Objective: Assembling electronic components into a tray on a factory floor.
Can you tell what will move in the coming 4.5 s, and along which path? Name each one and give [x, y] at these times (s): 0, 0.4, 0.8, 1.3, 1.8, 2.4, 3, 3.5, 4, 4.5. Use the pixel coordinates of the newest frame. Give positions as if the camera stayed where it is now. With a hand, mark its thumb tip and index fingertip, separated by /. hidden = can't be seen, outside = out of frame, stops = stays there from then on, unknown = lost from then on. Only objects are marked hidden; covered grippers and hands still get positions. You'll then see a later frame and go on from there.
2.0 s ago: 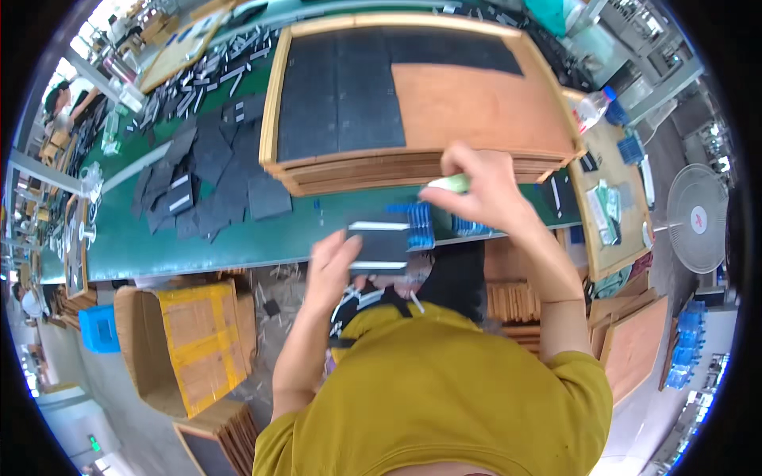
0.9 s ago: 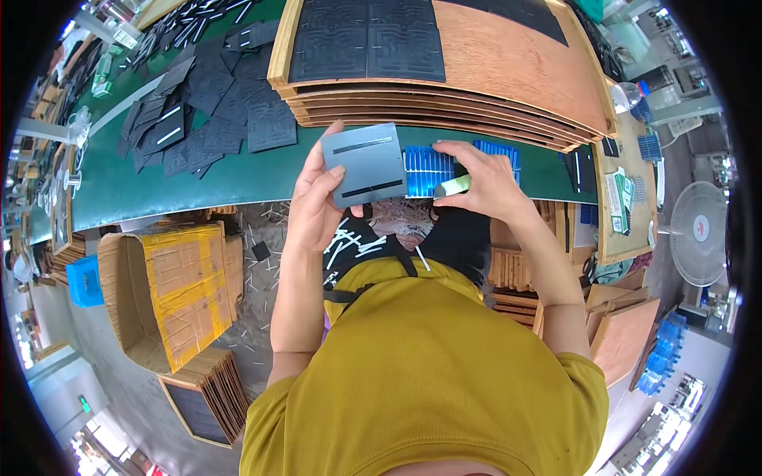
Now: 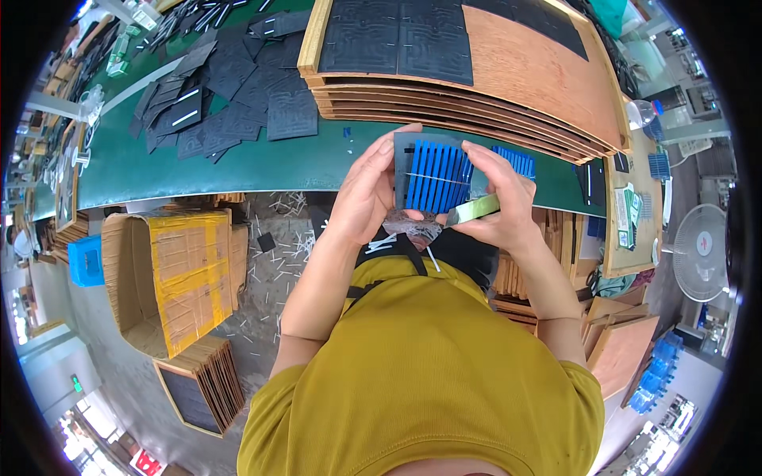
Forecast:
green-handled blade tool: [473, 211] [471, 209] [473, 210] [479, 209] [525, 196] [547, 189] [472, 192] [476, 210] [471, 208] [477, 213]
black square backing plate: [429, 173] [432, 173] [436, 173] [441, 176] [386, 156] [385, 156] [383, 157] [390, 157] [431, 170] [439, 175]
blue striped solar cell string: [438, 177] [439, 176] [443, 177] [450, 175] [513, 164] [514, 171] [520, 166] stops
left hand: [387, 142]/[413, 127] [385, 139]/[418, 129] [400, 146]/[422, 130] [409, 150]/[428, 132] [344, 137]/[369, 119] [341, 138]/[366, 119] [338, 138]/[364, 121] [355, 135]/[377, 121] [386, 136]/[420, 126] [418, 163]/[427, 133]
right hand: [439, 216]/[470, 153] [441, 212]/[467, 152] [444, 209]/[470, 151] [450, 206]/[481, 138] [506, 194]/[532, 138] [520, 192]/[534, 149] [457, 210]/[458, 146] [452, 211]/[467, 155] [444, 212]/[470, 147] [451, 215]/[484, 136]

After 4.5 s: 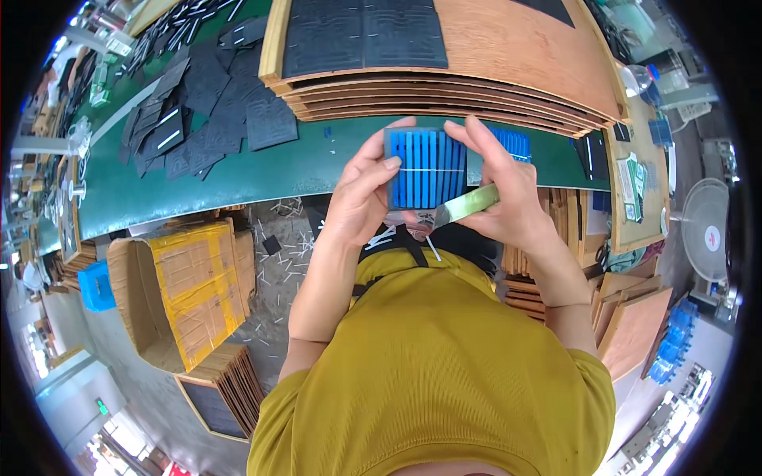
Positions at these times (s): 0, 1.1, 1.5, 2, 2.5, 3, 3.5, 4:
green-handled blade tool: [467, 205] [484, 188] [466, 169] [508, 139] [481, 152] [501, 166] [485, 3] [481, 0]
black square backing plate: [424, 168] [421, 169] [433, 169] [413, 158] [419, 153] [467, 166] outside outside
black square backing plate: [272, 123] [272, 123] [272, 123] [272, 123] [272, 123] [272, 123] [266, 128] [259, 141]
blue striped solar cell string: [427, 169] [426, 169] [437, 169] [414, 159] [416, 154] hidden hidden hidden
left hand: [399, 158]/[408, 124] [400, 169]/[403, 124] [430, 185]/[415, 126] [404, 165]/[394, 119] [386, 155]/[378, 156] [339, 184]/[332, 148] [266, 155]/[259, 127] [256, 155]/[256, 148]
right hand: [441, 208]/[464, 122] [447, 205]/[468, 98] [438, 180]/[461, 93] [472, 145]/[483, 124] [446, 161]/[468, 171] [489, 200]/[450, 147] [482, 18]/outside [474, 19]/outside

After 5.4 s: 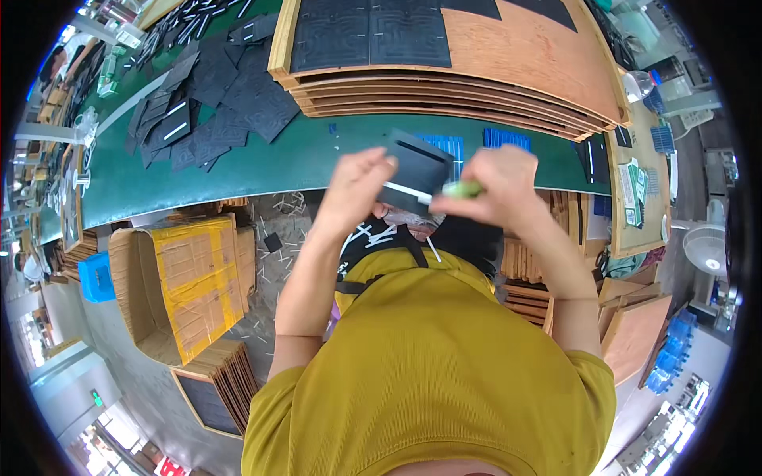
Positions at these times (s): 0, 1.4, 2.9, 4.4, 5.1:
green-handled blade tool: [460, 189] [467, 199] [458, 198] [462, 148] [483, 152]
black square backing plate: [413, 174] [406, 162] [417, 167] [430, 168] [425, 159]
blue striped solar cell string: [443, 156] [424, 170] [420, 166] [430, 168] [425, 159]
left hand: [393, 158]/[405, 173] [353, 131]/[385, 118] [390, 159]/[397, 121] [423, 184]/[412, 123] [407, 163]/[396, 119]
right hand: [431, 218]/[471, 193] [434, 210]/[452, 145] [434, 203]/[453, 111] [428, 164]/[451, 85] [452, 157]/[461, 163]

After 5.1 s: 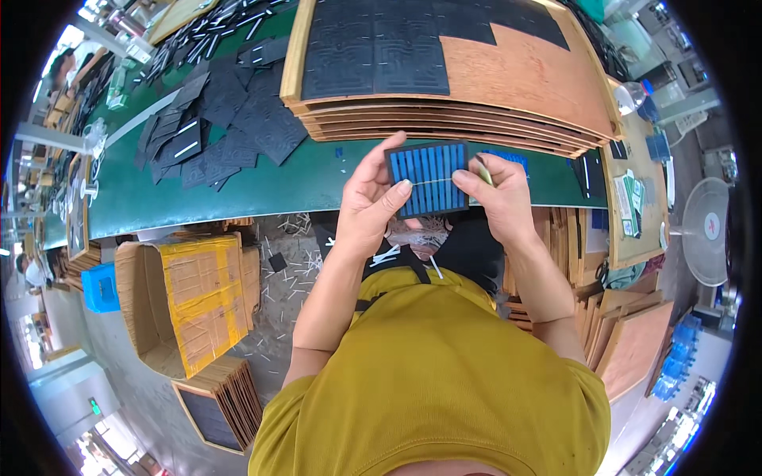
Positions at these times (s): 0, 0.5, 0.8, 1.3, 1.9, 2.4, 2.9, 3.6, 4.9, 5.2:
green-handled blade tool: [483, 171] [517, 157] [539, 147] [530, 43] [562, 27] [474, 159] [470, 191] [473, 197] [462, 212] [467, 217]
black square backing plate: [429, 180] [446, 193] [507, 137] [515, 35] [521, 37] stops
black square backing plate: [273, 131] [273, 131] [273, 131] [277, 125] [310, 171] [451, 212] [430, 205] [372, 171] [417, 180] [423, 185]
blue striped solar cell string: hidden [442, 180] [442, 180] [442, 180] [442, 180] [442, 180] [442, 180] [439, 182] [423, 184] [428, 185]
left hand: [413, 183]/[401, 142] [410, 189]/[399, 186] [314, 163]/[304, 139] [269, 133]/[266, 123] [287, 170]/[282, 158] [429, 192]/[438, 205] [411, 186]/[422, 200] [342, 168]/[344, 137] [364, 153]/[400, 141] [409, 179]/[408, 142]
right hand: [454, 177]/[463, 182] [469, 181]/[439, 192] [525, 183]/[490, 117] [530, 59]/[516, 24] [548, 28]/[540, 13] [447, 167]/[484, 153] [443, 207]/[481, 187] [457, 213]/[459, 165] [433, 220]/[447, 156] [438, 217]/[454, 146]

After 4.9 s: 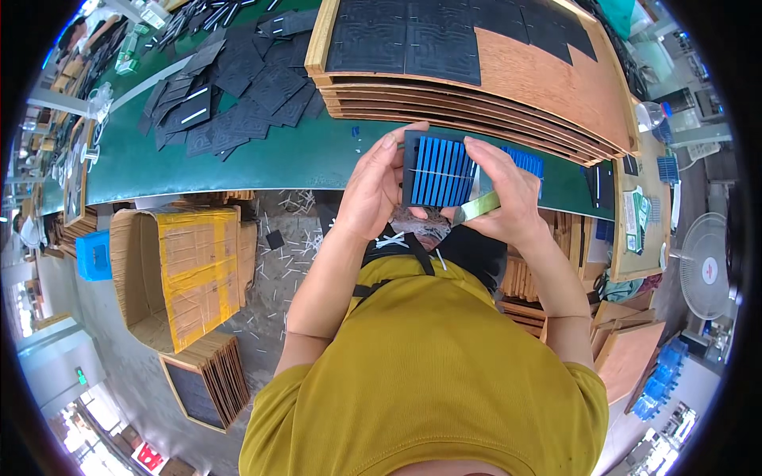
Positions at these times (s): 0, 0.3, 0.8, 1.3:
green-handled blade tool: [477, 207] [483, 212] [476, 212] [498, 203]
left hand: [384, 136]/[420, 128] [428, 167]/[429, 130] [411, 161]/[422, 130] [423, 176]/[422, 130]
right hand: [446, 211]/[469, 148] [452, 209]/[479, 139] [444, 218]/[482, 125] [458, 211]/[497, 113]

